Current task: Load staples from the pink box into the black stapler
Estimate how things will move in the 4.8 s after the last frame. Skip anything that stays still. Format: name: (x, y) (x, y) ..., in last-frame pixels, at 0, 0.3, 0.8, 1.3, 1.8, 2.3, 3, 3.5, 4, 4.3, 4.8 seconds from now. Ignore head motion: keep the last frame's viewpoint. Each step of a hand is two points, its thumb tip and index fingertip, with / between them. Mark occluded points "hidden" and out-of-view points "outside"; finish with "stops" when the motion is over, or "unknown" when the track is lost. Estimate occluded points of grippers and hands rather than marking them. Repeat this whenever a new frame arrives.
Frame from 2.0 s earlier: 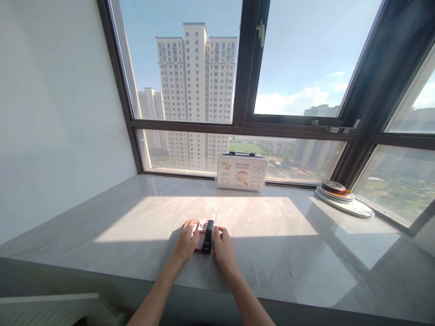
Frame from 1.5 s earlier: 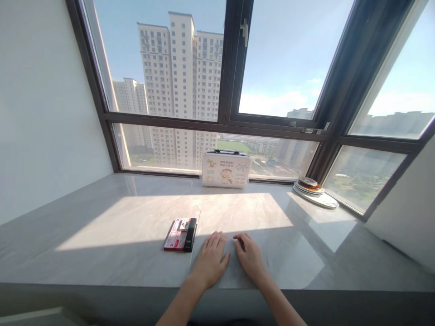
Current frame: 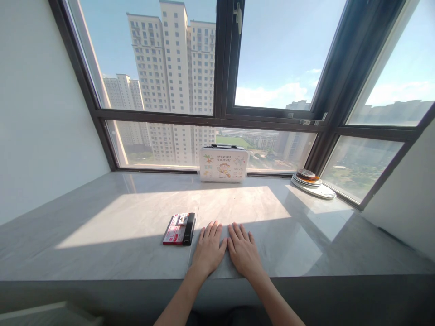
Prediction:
left hand: (225, 240)/(225, 226) (225, 240)/(225, 226) (225, 240)/(225, 226) (225, 240)/(225, 227) (224, 243)/(224, 230) (225, 245)/(224, 230) (225, 247)/(224, 231) (224, 248)/(224, 232) (224, 250)/(224, 234) stops

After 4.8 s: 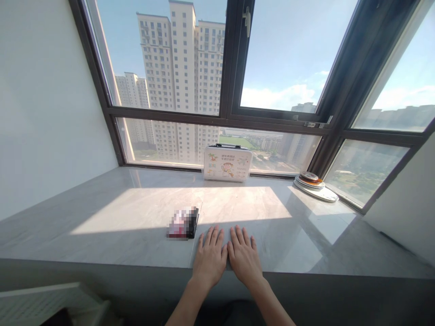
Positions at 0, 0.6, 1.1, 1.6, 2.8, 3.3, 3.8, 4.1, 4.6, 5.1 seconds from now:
black stapler: (192, 223) (192, 223) (192, 223) (192, 223) (205, 226) (227, 224) (241, 220) stops
pink staple box: (183, 230) (183, 230) (183, 230) (183, 230) (183, 230) (183, 230) (183, 230) (183, 230) (223, 246) (225, 240)
left hand: (226, 246)/(226, 231) (226, 249)/(226, 234) (226, 254)/(226, 237) (223, 263)/(224, 243) (215, 277)/(221, 271) (228, 246)/(228, 230) (226, 241)/(224, 225) (205, 234)/(200, 218) (222, 248)/(226, 239) (222, 243)/(223, 228)

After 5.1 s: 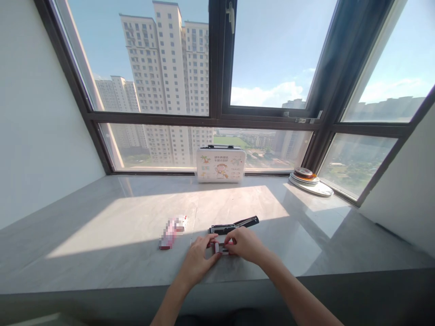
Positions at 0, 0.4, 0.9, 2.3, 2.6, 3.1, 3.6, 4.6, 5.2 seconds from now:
black stapler: (235, 226) (235, 226) (235, 226) (235, 231) (235, 232) (221, 232) (243, 231) (230, 241) (230, 241)
pink staple box: (222, 248) (226, 249) (232, 249) (229, 249) (229, 249) (229, 249) (236, 247) (223, 256) (223, 256)
pink staple box: (167, 241) (167, 241) (167, 241) (167, 241) (167, 241) (167, 241) (167, 241) (165, 242) (202, 250)
left hand: (218, 254)/(219, 236) (218, 255)/(219, 236) (219, 242)/(219, 240) (220, 242)/(217, 235) (220, 242)/(218, 235) (220, 242)/(217, 239) (232, 262)/(249, 253) (187, 236)/(193, 227) (205, 258)/(205, 240)
right hand: (230, 245)/(229, 246) (234, 243)/(232, 243) (234, 253)/(234, 244) (225, 235)/(225, 236) (254, 227)/(251, 231) (224, 236)/(225, 231) (238, 226)/(245, 230) (240, 230)/(235, 231) (230, 240)/(230, 235)

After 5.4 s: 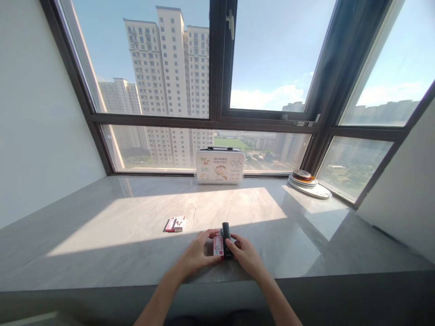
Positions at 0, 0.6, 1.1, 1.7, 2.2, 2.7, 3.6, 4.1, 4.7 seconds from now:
black stapler: (227, 241) (227, 240) (227, 240) (227, 240) (226, 239) (226, 239) (239, 234) (277, 227) (279, 227)
pink staple box: (219, 256) (219, 256) (219, 256) (219, 256) (219, 256) (218, 257) (232, 252) (272, 242) (275, 242)
pink staple box: (218, 245) (219, 249) (219, 249) (219, 249) (219, 249) (218, 254) (231, 248) (272, 239) (275, 238)
pink staple box: (170, 225) (170, 228) (199, 246) (219, 244) (218, 243) (218, 243) (231, 237) (271, 230) (272, 229)
small white printed box: (179, 224) (179, 224) (179, 224) (179, 224) (180, 222) (214, 228) (228, 225) (264, 220) (264, 220)
left hand: (219, 259)/(220, 233) (168, 237)/(169, 232) (201, 255)/(197, 235) (224, 257)/(223, 233) (179, 216)/(177, 221) (212, 222)/(208, 235) (230, 222)/(224, 238) (264, 228)/(260, 225) (241, 218)/(237, 214)
right hand: (227, 239)/(226, 236) (229, 238)/(228, 236) (228, 238)/(228, 236) (226, 239)/(226, 238) (228, 244)/(233, 234) (221, 260)/(222, 240) (235, 255)/(237, 244) (275, 246)/(274, 238) (288, 245)/(289, 238)

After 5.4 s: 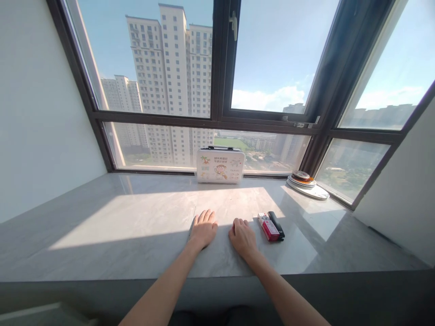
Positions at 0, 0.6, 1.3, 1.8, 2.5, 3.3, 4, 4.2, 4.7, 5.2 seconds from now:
left hand: (216, 223)/(216, 212) (215, 225)/(215, 214) (216, 228)/(214, 216) (216, 229)/(214, 218) (216, 232)/(214, 220) (215, 235)/(214, 223) (215, 237)/(214, 225) unknown
right hand: (234, 228)/(235, 227) (230, 228)/(232, 216) (230, 229)/(232, 218) stops

